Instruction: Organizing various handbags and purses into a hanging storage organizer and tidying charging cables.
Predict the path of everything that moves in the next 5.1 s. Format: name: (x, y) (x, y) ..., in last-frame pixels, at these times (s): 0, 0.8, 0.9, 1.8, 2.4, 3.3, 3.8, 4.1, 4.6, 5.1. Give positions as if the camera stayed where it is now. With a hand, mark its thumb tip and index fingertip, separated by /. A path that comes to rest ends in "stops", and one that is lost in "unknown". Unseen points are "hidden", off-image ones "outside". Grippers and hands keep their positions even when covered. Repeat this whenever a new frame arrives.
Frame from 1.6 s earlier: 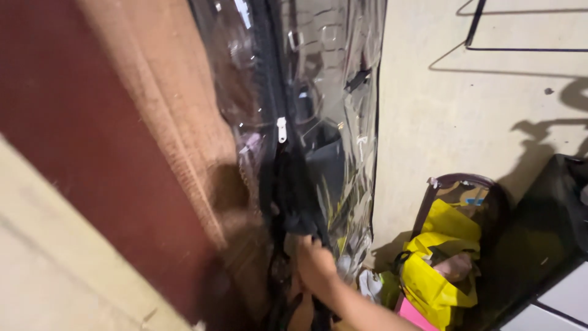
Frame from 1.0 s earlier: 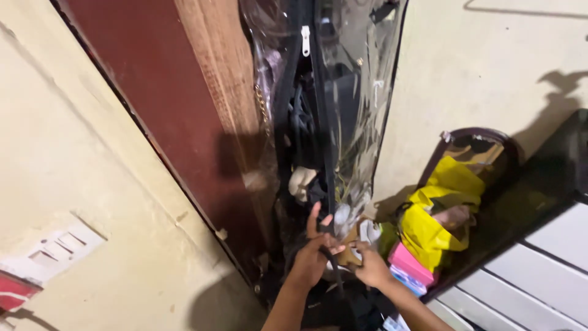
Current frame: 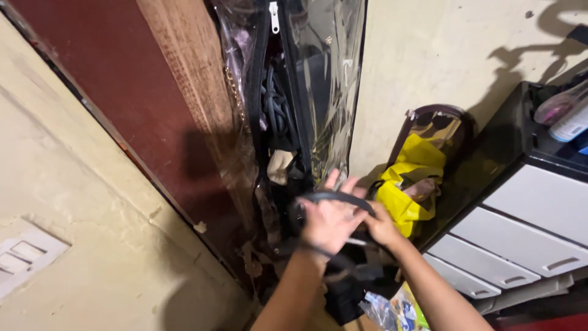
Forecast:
black handbag with rounded handles: (345, 280) (310, 251) (315, 255) (341, 259) (300, 259) (294, 245) (329, 231) (332, 232) (318, 242) (312, 256)
small sparkly black purse with chain: hidden hidden hidden (343, 203) (373, 151) (449, 103) (359, 151) (350, 177) (358, 207) (322, 197)
left hand: (332, 213)/(350, 178) (388, 220)/(367, 163) (380, 216)/(358, 160) (320, 157)/(287, 121) (303, 181)/(274, 151) (312, 185)/(316, 184) (338, 157)/(343, 155) (340, 174)/(354, 175) (328, 193)/(323, 198) (306, 195)/(299, 192)

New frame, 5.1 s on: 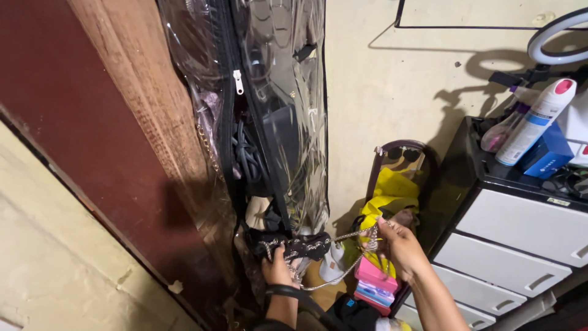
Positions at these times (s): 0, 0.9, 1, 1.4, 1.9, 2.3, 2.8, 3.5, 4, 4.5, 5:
black handbag with rounded handles: (289, 314) (279, 323) (284, 321) (288, 322) (280, 324) outside (276, 330) (287, 321) outside outside outside
small sparkly black purse with chain: (296, 248) (332, 287) (333, 283) (326, 295) (296, 278) (325, 289) (307, 294) (291, 259) (286, 275) (284, 263) (280, 267)
left hand: (280, 246)/(274, 243) (310, 282)/(312, 283) (307, 276)/(314, 277) (314, 274)/(322, 277) (301, 280)/(294, 273) (313, 290)/(306, 282) (293, 278)/(289, 272) (305, 274)/(291, 267) (292, 273)/(291, 267) (275, 265)/(267, 253) (274, 269)/(258, 263)
right hand: (379, 222)/(369, 229) (302, 196)/(294, 190) (293, 234)/(288, 233) (326, 297)/(322, 283) (349, 251)/(348, 249) (319, 187)/(320, 201) (300, 274)/(293, 277) (305, 273)/(309, 269) (299, 265)/(292, 262) (337, 244)/(342, 245) (302, 272)/(297, 268)

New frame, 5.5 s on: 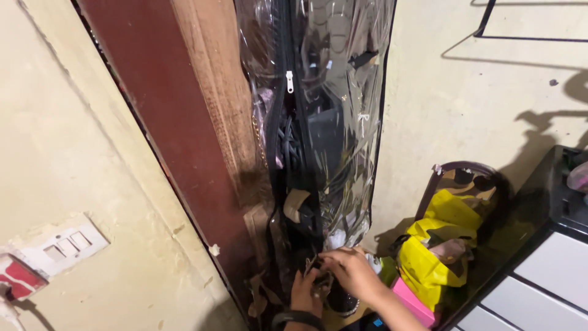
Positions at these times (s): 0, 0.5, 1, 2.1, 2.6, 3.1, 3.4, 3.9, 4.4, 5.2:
black handbag with rounded handles: (298, 322) (295, 318) hidden outside (299, 323) (369, 291) (378, 272) (364, 227) (380, 188) (366, 154)
small sparkly black purse with chain: (331, 285) (326, 294) (335, 307) (321, 287) (347, 262) (387, 228) (388, 219) (400, 182) (404, 125) (415, 67)
clear zippered handbag organizer: (315, 133) (315, 133) (315, 133) (315, 133) (315, 133) (315, 133) (315, 133) (315, 133) (315, 133) (259, 113)
left hand: (313, 269)/(311, 262) (306, 268)/(308, 266) (313, 283)/(302, 264) (281, 256)/(286, 257) (307, 243)/(307, 245) (349, 225)/(349, 230) (355, 214)/(355, 214) (382, 181)/(370, 171) (387, 116)/(370, 107) (379, 100)/(374, 95)
right hand: (327, 264)/(322, 256) (339, 296)/(330, 273) (342, 290)/(340, 285) (332, 286)/(332, 259) (356, 256)/(353, 237) (402, 218)/(390, 205) (405, 215)/(390, 197) (400, 176)/(395, 164) (408, 125)/(395, 114) (423, 71)/(422, 55)

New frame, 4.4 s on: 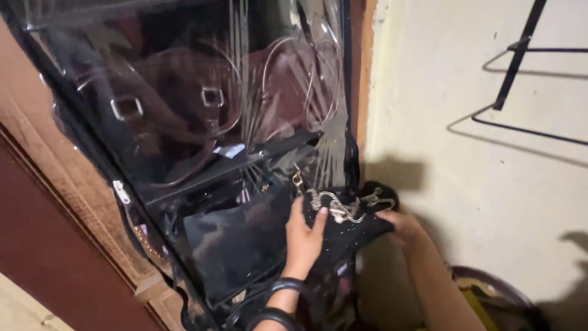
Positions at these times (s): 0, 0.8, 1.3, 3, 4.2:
black handbag with rounded handles: (287, 310) (327, 238) (325, 234) (332, 228) hidden
small sparkly black purse with chain: (351, 221) (413, 126) (414, 126) (327, 191) (340, 182)
clear zippered handbag organizer: (230, 175) (232, 165) (231, 166) (256, 172) (281, 179)
left hand: (323, 207)/(306, 191) (357, 172)/(353, 165) (355, 172)/(352, 168) (363, 177)/(367, 158) (191, 279)/(172, 288)
right hand: (380, 213)/(372, 193) (424, 140)/(424, 119) (419, 155)/(420, 130) (347, 181)/(341, 179) (366, 123)/(366, 128)

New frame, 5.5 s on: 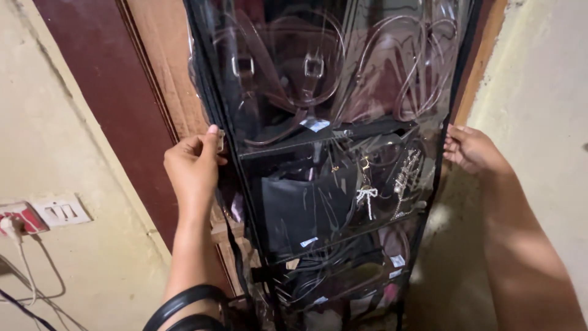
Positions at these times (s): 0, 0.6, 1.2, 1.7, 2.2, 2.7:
black handbag with rounded handles: (188, 313) hidden hidden hidden hidden outside
clear zippered handbag organizer: (335, 161) (338, 160) (347, 161) (349, 163) (353, 160) (355, 160)
left hand: (214, 129)/(221, 146) (250, 226)/(247, 241) (274, 275)/(272, 277) (276, 274)/(274, 278) (279, 274)/(278, 281) (282, 272)/(282, 277)
right hand: (450, 126)/(450, 135) (453, 163)/(448, 170) (468, 180)/(457, 180) (459, 203)/(453, 199) (449, 230)/(442, 228) (445, 230)/(439, 231)

